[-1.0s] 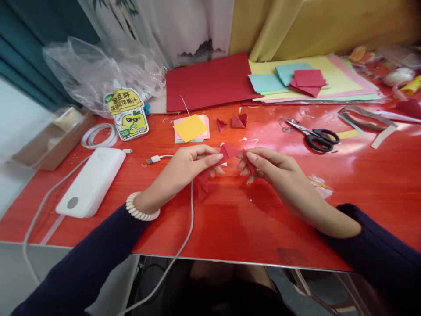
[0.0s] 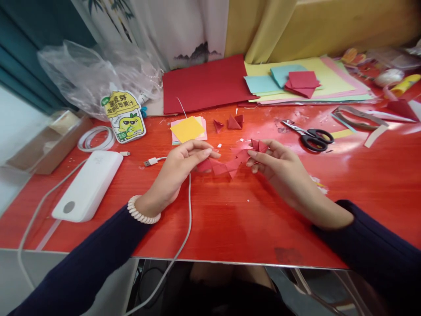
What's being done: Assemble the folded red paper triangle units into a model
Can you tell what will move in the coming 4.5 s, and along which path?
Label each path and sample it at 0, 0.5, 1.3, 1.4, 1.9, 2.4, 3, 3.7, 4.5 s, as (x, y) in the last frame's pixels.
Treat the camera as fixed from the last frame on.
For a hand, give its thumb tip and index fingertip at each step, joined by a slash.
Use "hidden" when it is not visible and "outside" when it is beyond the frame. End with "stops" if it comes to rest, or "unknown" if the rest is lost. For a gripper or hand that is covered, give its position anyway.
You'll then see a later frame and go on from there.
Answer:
red origami assembly: (225, 167) (226, 147) (236, 166) (234, 167) (221, 160) (219, 161) (214, 156) (213, 157) (216, 164)
folded red paper triangle unit: hidden hidden hidden hidden hidden hidden (247, 159) (235, 185) (234, 191)
left hand: (213, 149)/(212, 149) (219, 162)/(219, 152) (230, 170)/(231, 167) (222, 161)/(221, 165) (223, 157)/(219, 166) (224, 165)/(222, 175) (213, 145)/(214, 156) (212, 146)/(211, 161) (217, 152)/(220, 173)
right hand: (246, 152)/(254, 146) (244, 151)/(244, 134) (232, 166)/(231, 157) (233, 165)/(233, 161) (233, 165)/(234, 164) (233, 168)/(233, 173) (243, 155)/(243, 161) (228, 179)/(231, 186) (227, 185)/(228, 192)

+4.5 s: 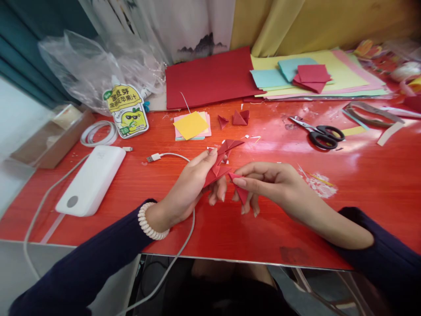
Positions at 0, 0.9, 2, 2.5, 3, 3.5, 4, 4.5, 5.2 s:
red origami assembly: (221, 160) (235, 145) (232, 159) (230, 165) (231, 165) (239, 155) (240, 155) (235, 155) (237, 150)
folded red paper triangle unit: (239, 188) (258, 147) hidden hidden hidden hidden hidden hidden hidden
left hand: (222, 148)/(225, 170) (228, 158)/(220, 154) (218, 145)/(215, 154) (228, 154)/(221, 165) (228, 152)/(225, 161) (222, 148)/(223, 149) (230, 161)/(227, 155) (226, 149)/(222, 163) (225, 145)/(221, 149)
right hand: (232, 181)/(233, 189) (253, 149)/(258, 144) (248, 145)/(241, 162) (238, 163)/(250, 177) (238, 163)/(249, 177) (247, 152)/(247, 158) (247, 154)/(248, 159) (239, 161)/(242, 169) (253, 144)/(254, 155)

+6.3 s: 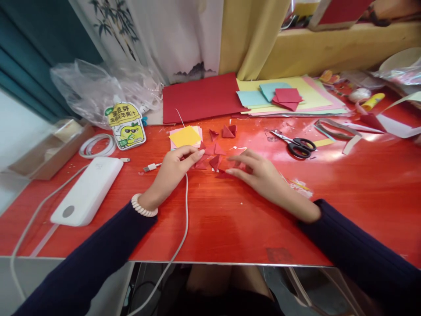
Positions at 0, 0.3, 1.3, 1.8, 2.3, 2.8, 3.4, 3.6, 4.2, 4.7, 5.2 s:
red origami assembly: (210, 155) (209, 159) (220, 179) (222, 183) (222, 184) (221, 184) (220, 184) (220, 185) (219, 187) (217, 185) (215, 182)
folded red paper triangle unit: (224, 171) (227, 165) (232, 169) (234, 175) (234, 178) (231, 176) (231, 174) (230, 174) (230, 176) (229, 173) (239, 156)
left hand: (206, 153)/(203, 161) (205, 154)/(204, 152) (218, 169)/(223, 159) (219, 172)/(224, 162) (220, 167)/(224, 163) (219, 172)/(225, 169) (220, 169)/(222, 163) (219, 171)/(222, 168) (219, 167)/(227, 170) (216, 168)/(220, 167) (218, 171)/(217, 165)
right hand: (230, 168)/(228, 162) (234, 167)/(231, 169) (230, 169)/(227, 162) (229, 169)/(237, 184) (229, 170)/(230, 182) (227, 172)/(228, 181) (230, 168)/(230, 179) (232, 169)/(233, 180) (229, 173)/(232, 183) (231, 169)/(233, 175) (238, 158)/(240, 156)

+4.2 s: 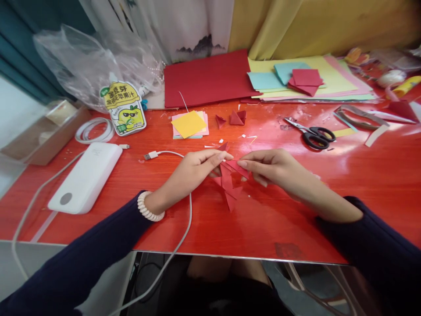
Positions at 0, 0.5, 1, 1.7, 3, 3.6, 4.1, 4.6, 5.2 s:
red origami assembly: (226, 178) (223, 176) (221, 172) (215, 168) (228, 158) (231, 152) (228, 152) (228, 159) (220, 158)
folded red paper triangle unit: (238, 167) (238, 163) (250, 144) (245, 149) (247, 164) (246, 162) (243, 165) hidden hidden
left hand: (228, 156)/(235, 160) (223, 157)/(227, 157) (225, 161)/(224, 154) (226, 163)/(227, 155) (228, 159)/(224, 161) (221, 149)/(222, 152) (212, 148)/(213, 140) (228, 159)/(223, 163) (219, 161)/(214, 161)
right hand: (237, 163)/(240, 174) (240, 159)/(242, 165) (249, 146)/(251, 144) (247, 145)/(254, 153) (235, 157)/(238, 162) (241, 152)/(244, 151) (237, 158)/(236, 147) (233, 166)/(235, 171) (246, 153)/(245, 157)

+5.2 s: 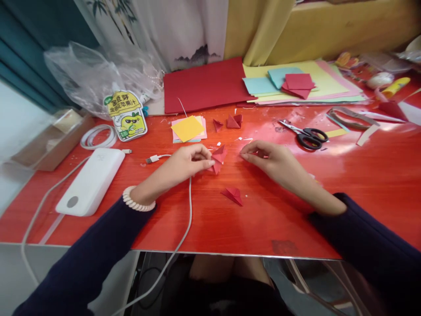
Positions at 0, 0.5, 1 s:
red origami assembly: (218, 160) (229, 158) (231, 155)
left hand: (217, 163)/(212, 163) (223, 164)/(222, 165) (217, 169)/(218, 173)
right hand: (242, 155)/(242, 159) (234, 161)/(230, 156) (253, 142)/(256, 145)

